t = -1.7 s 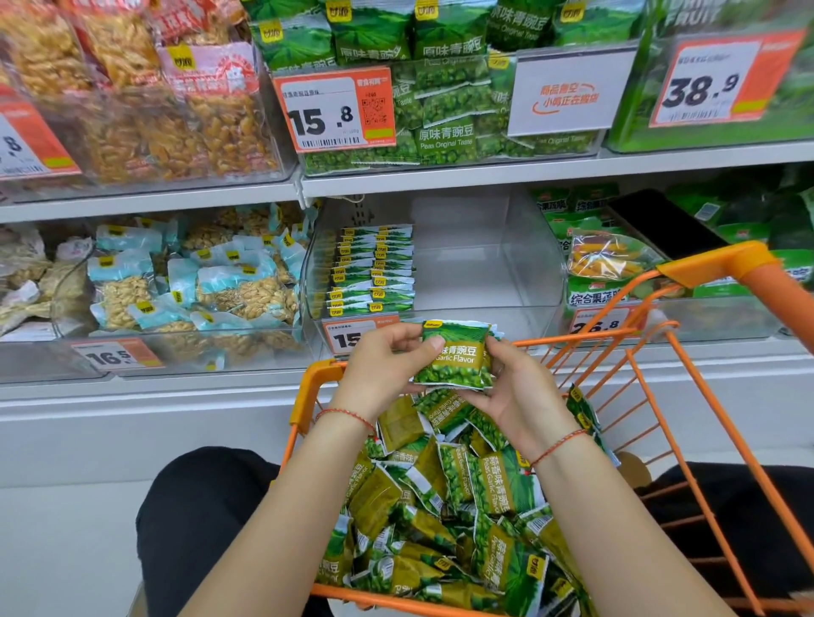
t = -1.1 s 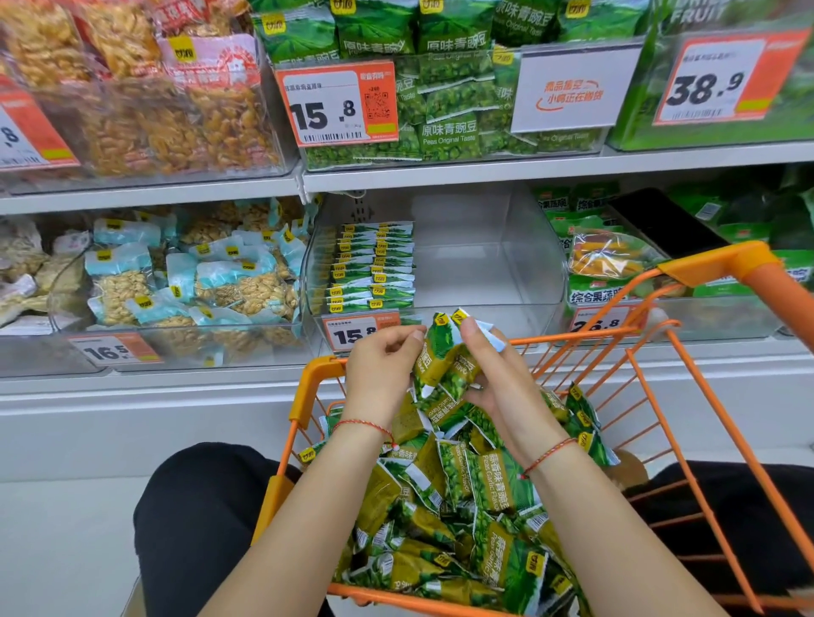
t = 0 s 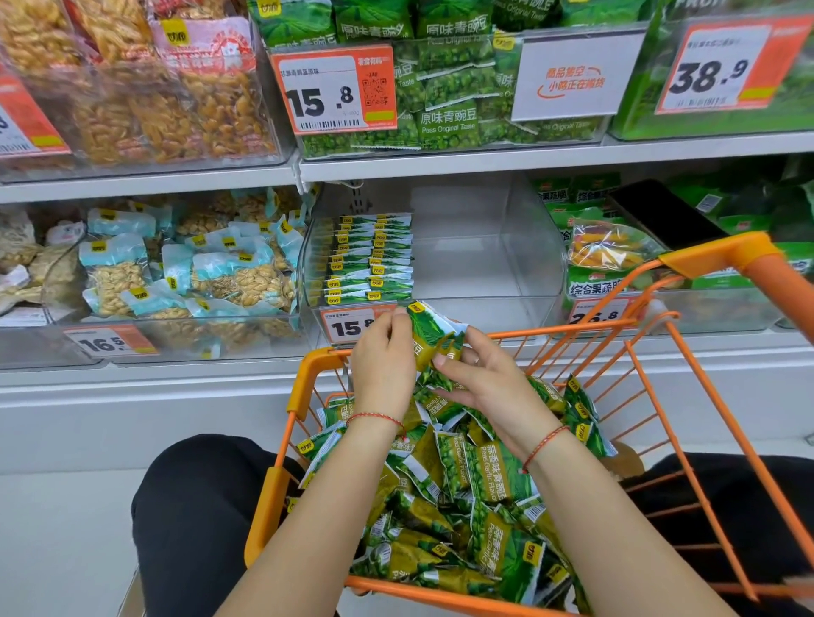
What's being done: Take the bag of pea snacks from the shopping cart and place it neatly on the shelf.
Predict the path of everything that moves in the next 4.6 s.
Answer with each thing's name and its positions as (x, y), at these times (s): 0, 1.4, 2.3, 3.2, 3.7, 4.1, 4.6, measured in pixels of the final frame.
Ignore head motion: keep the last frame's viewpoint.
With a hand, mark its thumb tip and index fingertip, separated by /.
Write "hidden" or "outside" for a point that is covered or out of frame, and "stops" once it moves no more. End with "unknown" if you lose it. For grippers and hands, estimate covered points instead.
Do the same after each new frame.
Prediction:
bunch of green pea snack packets: (435, 341) (450, 244) (433, 231) stops
left hand: (399, 306)/(409, 342) (325, 251)/(336, 242) (337, 243)/(340, 237) (339, 247)/(341, 240) (340, 249)/(343, 243) (340, 254)/(347, 251) (446, 392)/(454, 391)
right hand: (430, 356)/(437, 333) (439, 244)/(450, 238) (429, 243)/(445, 225) (423, 247)/(436, 225) (439, 248)/(441, 231) (451, 226)/(449, 222) (505, 323)/(506, 317)

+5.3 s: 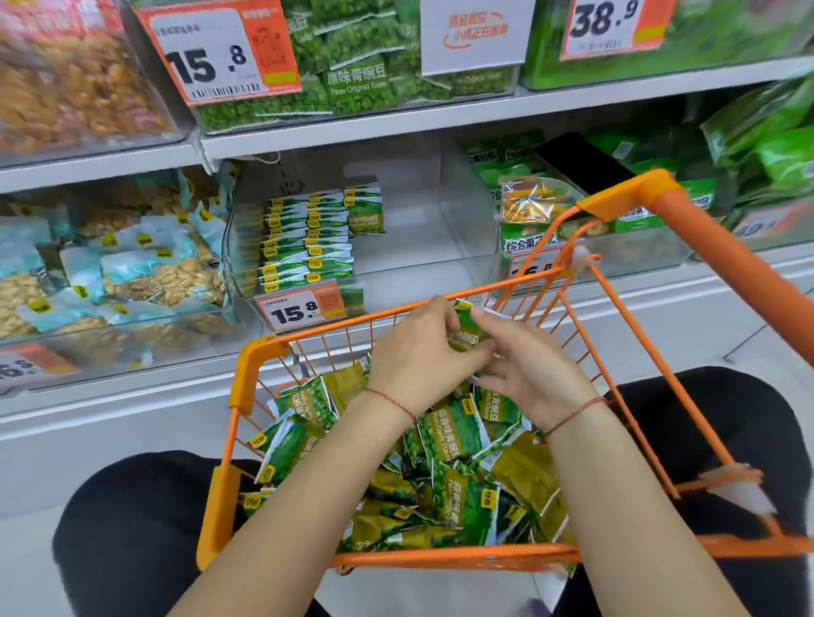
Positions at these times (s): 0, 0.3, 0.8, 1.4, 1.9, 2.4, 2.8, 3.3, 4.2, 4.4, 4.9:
bunch of green pea snack packets: (466, 328) (529, 316) (542, 312) (440, 335) (446, 344) (432, 338) (429, 346) (422, 341) (414, 336) (404, 301) (392, 234)
left hand: (493, 340)/(461, 326) (505, 408)/(469, 419) (536, 458)/(510, 447) (356, 358)/(387, 328) (374, 369)/(432, 331) (369, 363)/(403, 293) (433, 355)/(404, 286) (415, 339)/(406, 335) (400, 336)/(404, 337) (383, 303)/(379, 270) (311, 248)/(305, 213)
right hand: (467, 313)/(470, 320) (524, 301)/(530, 302) (534, 299)/(540, 300) (477, 321)/(476, 314) (448, 317)/(435, 308) (436, 337)/(447, 325) (428, 347)/(429, 332) (430, 339)/(437, 308) (405, 345)/(409, 326) (396, 309)/(397, 286) (374, 242)/(379, 225)

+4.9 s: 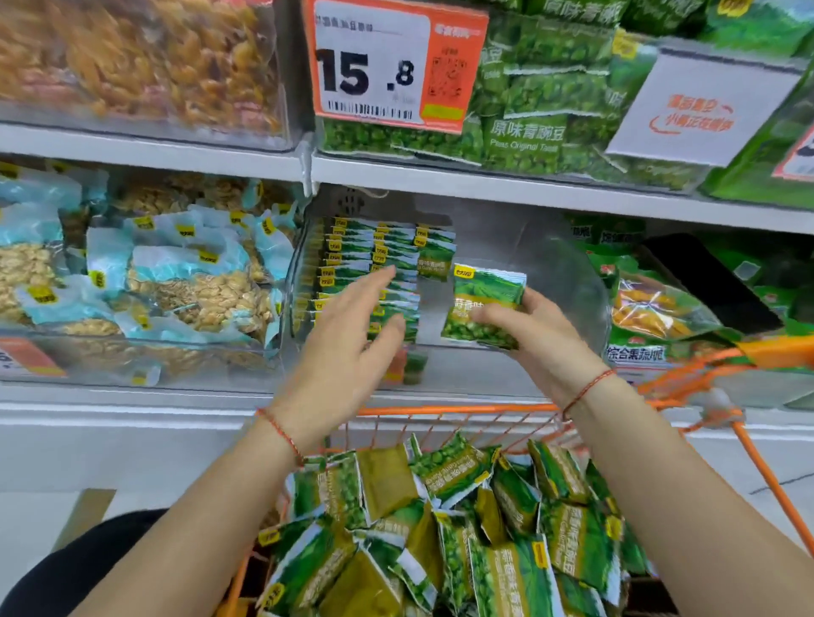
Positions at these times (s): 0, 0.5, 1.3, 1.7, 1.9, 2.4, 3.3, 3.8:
bunch of green pea snack packets: (483, 307) (445, 276) (442, 271) (439, 270) (442, 273) (439, 273) (446, 284) (446, 284)
left hand: (403, 313)/(400, 265) (342, 281)/(338, 252) (346, 286)/(345, 259) (348, 289)/(349, 264) (347, 290)/(350, 269) (350, 291)/(355, 274) (463, 439)/(472, 434) (479, 527)/(446, 530)
right hand: (467, 314)/(474, 294) (427, 289)/(437, 279) (437, 281)/(440, 269) (441, 289)/(437, 269) (455, 279)/(449, 257) (469, 222)/(432, 232) (539, 282)/(528, 291) (507, 594)/(532, 543)

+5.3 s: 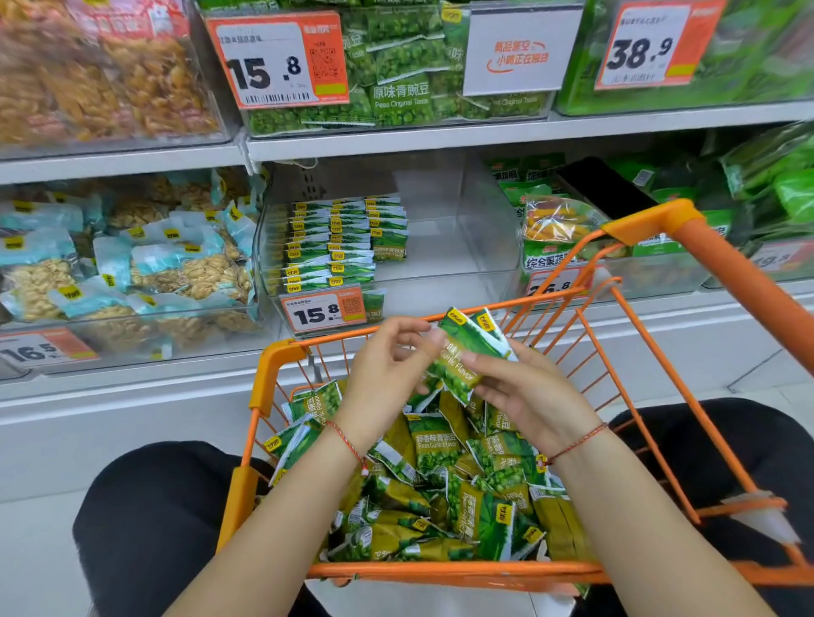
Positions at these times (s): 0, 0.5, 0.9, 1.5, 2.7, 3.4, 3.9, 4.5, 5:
bunch of green pea snack packets: (468, 352) (512, 332) (466, 333) (457, 351) (409, 246) (400, 258) (398, 259) (392, 259) (392, 259)
left hand: (438, 330)/(433, 326) (486, 479)/(473, 463) (456, 318)/(452, 314) (443, 330)/(456, 333) (254, 221)/(275, 213) (261, 230)/(280, 224) (269, 233)/(288, 227) (268, 229)/(275, 218) (275, 241)/(290, 235)
right hand: (459, 355)/(459, 339) (509, 324)/(515, 329) (481, 335)/(489, 327) (471, 335)/(459, 332) (400, 252)/(411, 246) (386, 270)/(413, 248) (392, 268)/(404, 252) (428, 198)/(405, 225) (414, 180)/(407, 195)

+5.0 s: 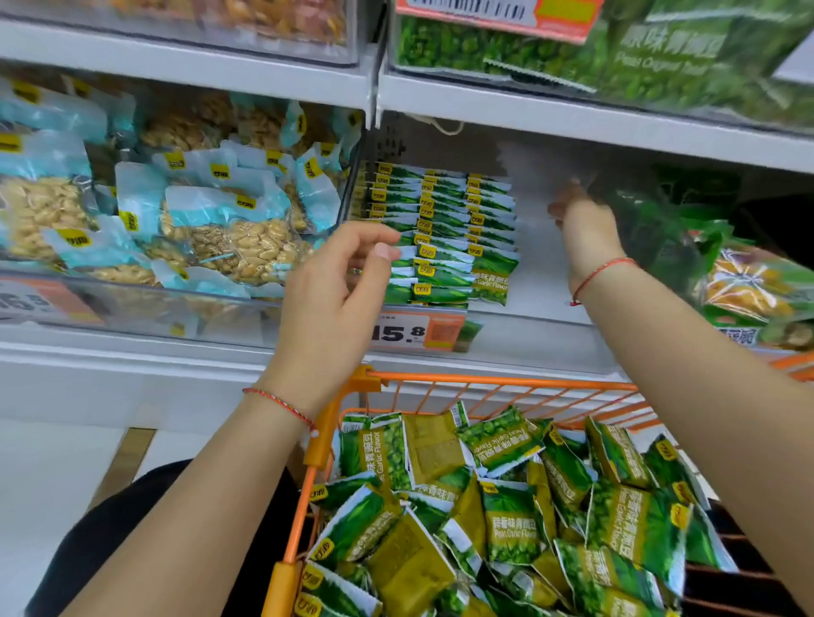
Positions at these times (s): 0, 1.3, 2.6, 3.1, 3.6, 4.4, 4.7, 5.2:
bunch of green pea snack packets: hidden (512, 503) (570, 474) (551, 453) (556, 461) (584, 408) (562, 328) (527, 284)
left hand: (383, 242)/(404, 235) (453, 436)/(434, 459) (555, 467)/(543, 430) (535, 429)/(511, 389) (541, 447)/(532, 371) (543, 372)/(517, 427) (527, 305)/(502, 362) (406, 231)/(381, 168)
right hand: (559, 175)/(538, 192) (563, 445)/(565, 462) (567, 462)/(576, 456) (562, 479)/(528, 411) (574, 440)/(557, 411) (566, 408)/(565, 387) (519, 324)/(539, 303) (516, 290)/(519, 275)

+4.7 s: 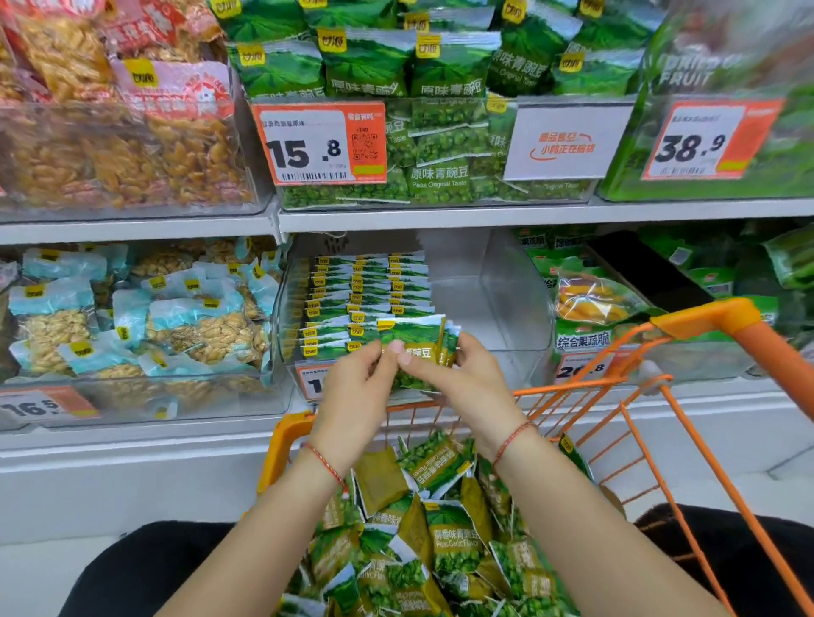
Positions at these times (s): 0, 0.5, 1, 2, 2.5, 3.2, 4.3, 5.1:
bunch of green pea snack packets: (418, 350) (427, 327) (433, 341) (416, 337) (413, 336) (415, 347) stops
green pea snack packet: hidden hidden hidden hidden hidden hidden (557, 459) (661, 441)
left hand: (399, 339)/(386, 382) (315, 304)/(292, 266) (314, 306)/(286, 260) (324, 314)/(304, 268) (323, 318)/(305, 273) (302, 330)/(313, 304) (591, 489)/(547, 441) (535, 492)/(549, 470)
right hand: (394, 353)/(415, 337) (425, 334)/(425, 323) (439, 359)/(438, 350) (406, 351)/(424, 332) (410, 342)/(430, 344) (444, 316)/(448, 312) (616, 419)/(578, 424) (631, 439)/(646, 435)

